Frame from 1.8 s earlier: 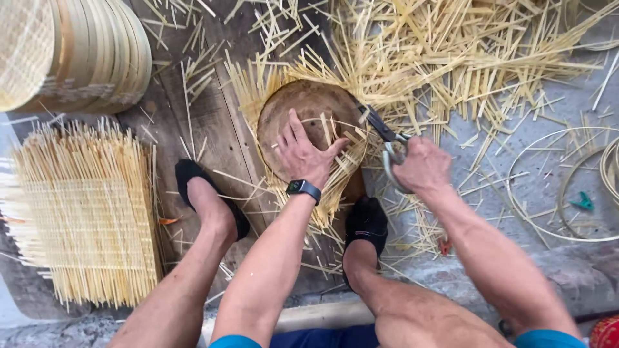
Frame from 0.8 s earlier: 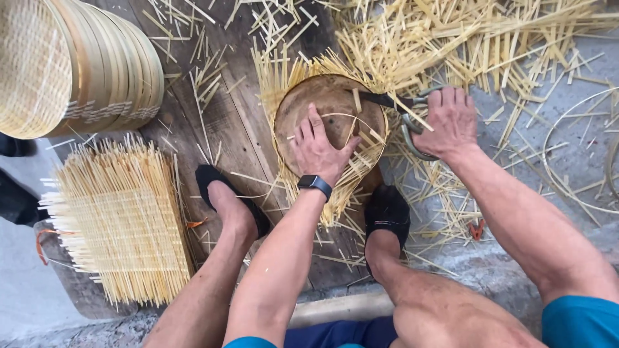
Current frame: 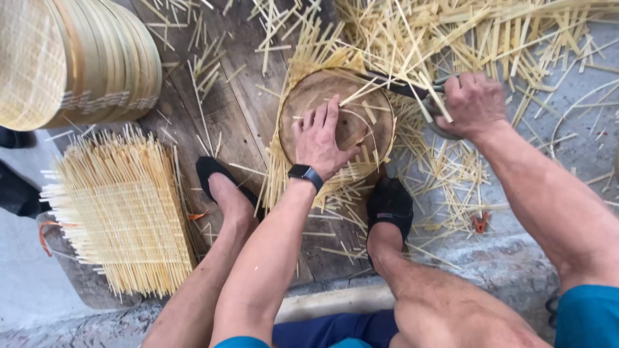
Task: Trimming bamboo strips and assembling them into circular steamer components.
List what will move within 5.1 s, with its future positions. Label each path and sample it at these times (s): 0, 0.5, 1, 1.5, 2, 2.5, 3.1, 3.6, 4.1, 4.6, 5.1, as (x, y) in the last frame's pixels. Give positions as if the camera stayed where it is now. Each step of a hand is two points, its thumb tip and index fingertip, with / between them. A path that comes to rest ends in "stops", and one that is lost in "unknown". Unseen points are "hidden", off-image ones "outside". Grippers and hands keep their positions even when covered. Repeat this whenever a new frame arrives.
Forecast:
large metal scissors: (424, 93) (408, 89) (399, 86) (406, 96) (412, 89) (410, 87) (399, 93) (389, 78) (399, 96) (393, 80) (384, 86)
round wooden mold: (336, 124) (331, 124) (333, 130) (333, 135) (330, 131) (331, 133) (330, 134) stops
round woven bamboo tray: (336, 126) (329, 127) (331, 130) (330, 135) stops
left hand: (354, 152)/(331, 95) (371, 127)/(323, 98) (365, 155)/(347, 109) (347, 174)/(356, 122) (349, 149)/(309, 98) (344, 163)/(333, 98) (341, 157)/(310, 103) (336, 160)/(313, 106) (362, 142)/(323, 103) (362, 139)/(326, 109) (358, 144)/(324, 112)
right hand: (434, 100)/(458, 97) (414, 94)/(443, 80) (419, 84)/(426, 63) (430, 97)/(438, 96) (424, 87)/(445, 91) (425, 83)/(445, 87) (429, 92)/(437, 89) (413, 65)/(422, 67) (433, 108)/(432, 96) (405, 94)/(432, 75) (397, 85)/(416, 79)

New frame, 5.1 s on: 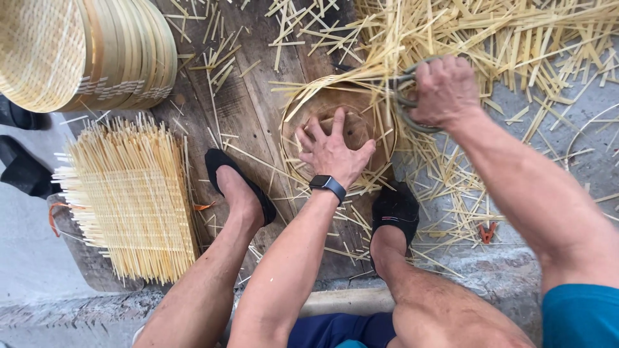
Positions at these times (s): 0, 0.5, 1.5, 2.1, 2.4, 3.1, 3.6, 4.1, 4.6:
large metal scissors: (401, 87) (408, 92) (399, 96) (389, 94) (420, 77) (487, 64) (474, 68) stops
left hand: (371, 145)/(338, 110) (370, 154)/(354, 118) (366, 164)/(358, 133) (354, 181)/(361, 152) (345, 190)/(357, 159) (332, 120)/(303, 112) (327, 80)/(321, 88) (303, 88)/(297, 89) (295, 139)/(288, 138)
right hand: (415, 87)/(435, 82) (426, 92)/(439, 81) (413, 102)/(435, 89) (418, 98)/(433, 84) (428, 92)/(460, 80) (484, 109)/(525, 66) (381, 95)/(382, 97) (388, 140)/(407, 100) (396, 144)/(397, 140)

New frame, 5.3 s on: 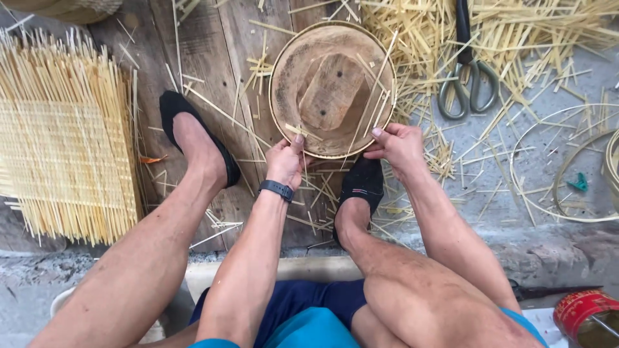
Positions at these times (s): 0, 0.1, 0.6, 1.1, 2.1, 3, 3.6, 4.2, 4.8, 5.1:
round wooden mold: (333, 90) (334, 88) (362, 101) (380, 89) (345, 101) hidden hidden (301, 110) stops
round woven bamboo tray: (333, 90) (334, 88) (363, 88) (387, 72) (245, 22) (302, 94) (305, 80) outside outside outside
left hand: (300, 135)/(303, 134) (298, 131)/(301, 129) (343, 137)/(327, 94) (371, 139)/(391, 90) outside (331, 84)/(349, 70) (348, 138)/(361, 122) (187, 61)/(192, 42) outside outside
right hand: (375, 128)/(370, 131) (376, 128)/(371, 129) (370, 100)/(354, 89) (387, 100)/(366, 82) (387, 111)/(360, 104) (379, 142)/(374, 135) (379, 128)/(373, 126) (385, 138)/(378, 133) stops

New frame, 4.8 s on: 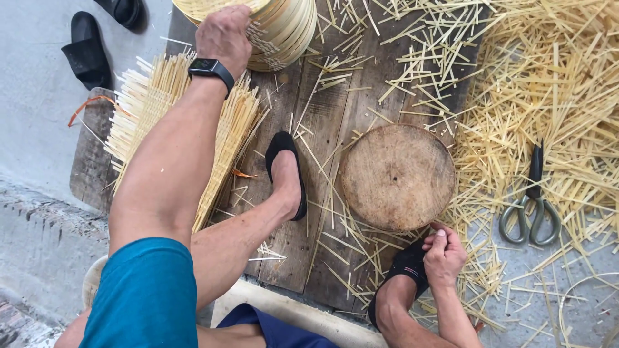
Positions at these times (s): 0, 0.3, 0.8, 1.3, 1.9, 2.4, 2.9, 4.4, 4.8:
square woven bamboo mat: (189, 135) (189, 135) (184, 136) (190, 133) (188, 129) (183, 126) hidden (417, 176) (419, 178)
left hand: (236, 16)/(243, 18) (235, 21)/(245, 11) (243, 179)/(211, 145) (233, 171)/(213, 155) (230, 168)/(215, 157) (214, 158)/(204, 136) (137, 93)/(145, 43) (379, 197)/(361, 157) (382, 229)/(376, 227)
right hand: (441, 230)/(433, 225) (441, 230)/(434, 225) (454, 230)/(446, 230) (459, 233)/(453, 232) (454, 256)/(449, 250) (458, 258)/(452, 255) (502, 241)/(476, 226) (428, 215)/(464, 202) (438, 217)/(478, 205)

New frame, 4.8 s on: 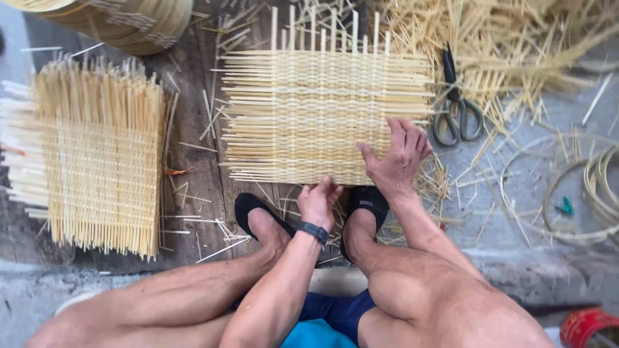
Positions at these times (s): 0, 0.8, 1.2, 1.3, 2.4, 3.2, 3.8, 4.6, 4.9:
thin bamboo hoop: hidden outside (408, 119) (373, 115) (331, 104) (335, 111) (336, 123) (327, 127) (332, 116)
left hand: (325, 179)/(320, 180) (391, 195)/(391, 194) (273, 88)/(311, 75) (256, 92)/(289, 85) (277, 108)/(274, 96) (283, 110)/(276, 103) (287, 120)/(281, 113) (279, 121)/(271, 116) (330, 57)/(332, 51)
right hand: (362, 147)/(390, 122) (588, 188)/(589, 182) (580, 110)/(522, 94) (544, 45)/(474, 62) (384, 97)/(390, 90) (388, 100)/(398, 96) (387, 114)/(395, 111) (361, 117)/(380, 98) (302, 173)/(309, 126)

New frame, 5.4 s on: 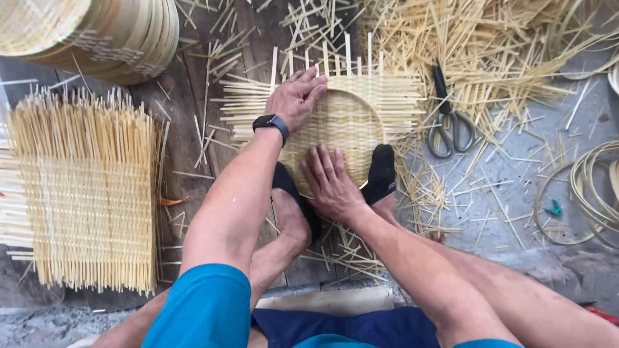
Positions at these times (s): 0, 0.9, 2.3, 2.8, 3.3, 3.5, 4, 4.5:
large metal scissors: (445, 110) (445, 110) (445, 110) (427, 137) (435, 149) (435, 167) (369, 134) (364, 124)
square woven bamboo mat: (327, 137) (325, 150) (320, 151) (313, 157) (314, 146) (312, 141) (305, 141) (314, 141)
thin bamboo hoop: (329, 143) (323, 157) (315, 146) (309, 156) (314, 154) (313, 147) (302, 150) (308, 150)
left hand: (323, 88)/(326, 78) (319, 96)/(316, 103) (304, 104)/(275, 113) (301, 192)/(310, 181) (336, 181)/(326, 125) (329, 182)/(330, 127) (323, 164)/(299, 116) (322, 170)/(317, 119)
right hand: (307, 198)/(305, 161) (332, 104)/(333, 98) (457, 86)/(459, 99) (423, 164)/(435, 154) (424, 183)/(431, 173) (413, 184)/(427, 191) (368, 153)/(390, 142) (368, 138)/(389, 135)

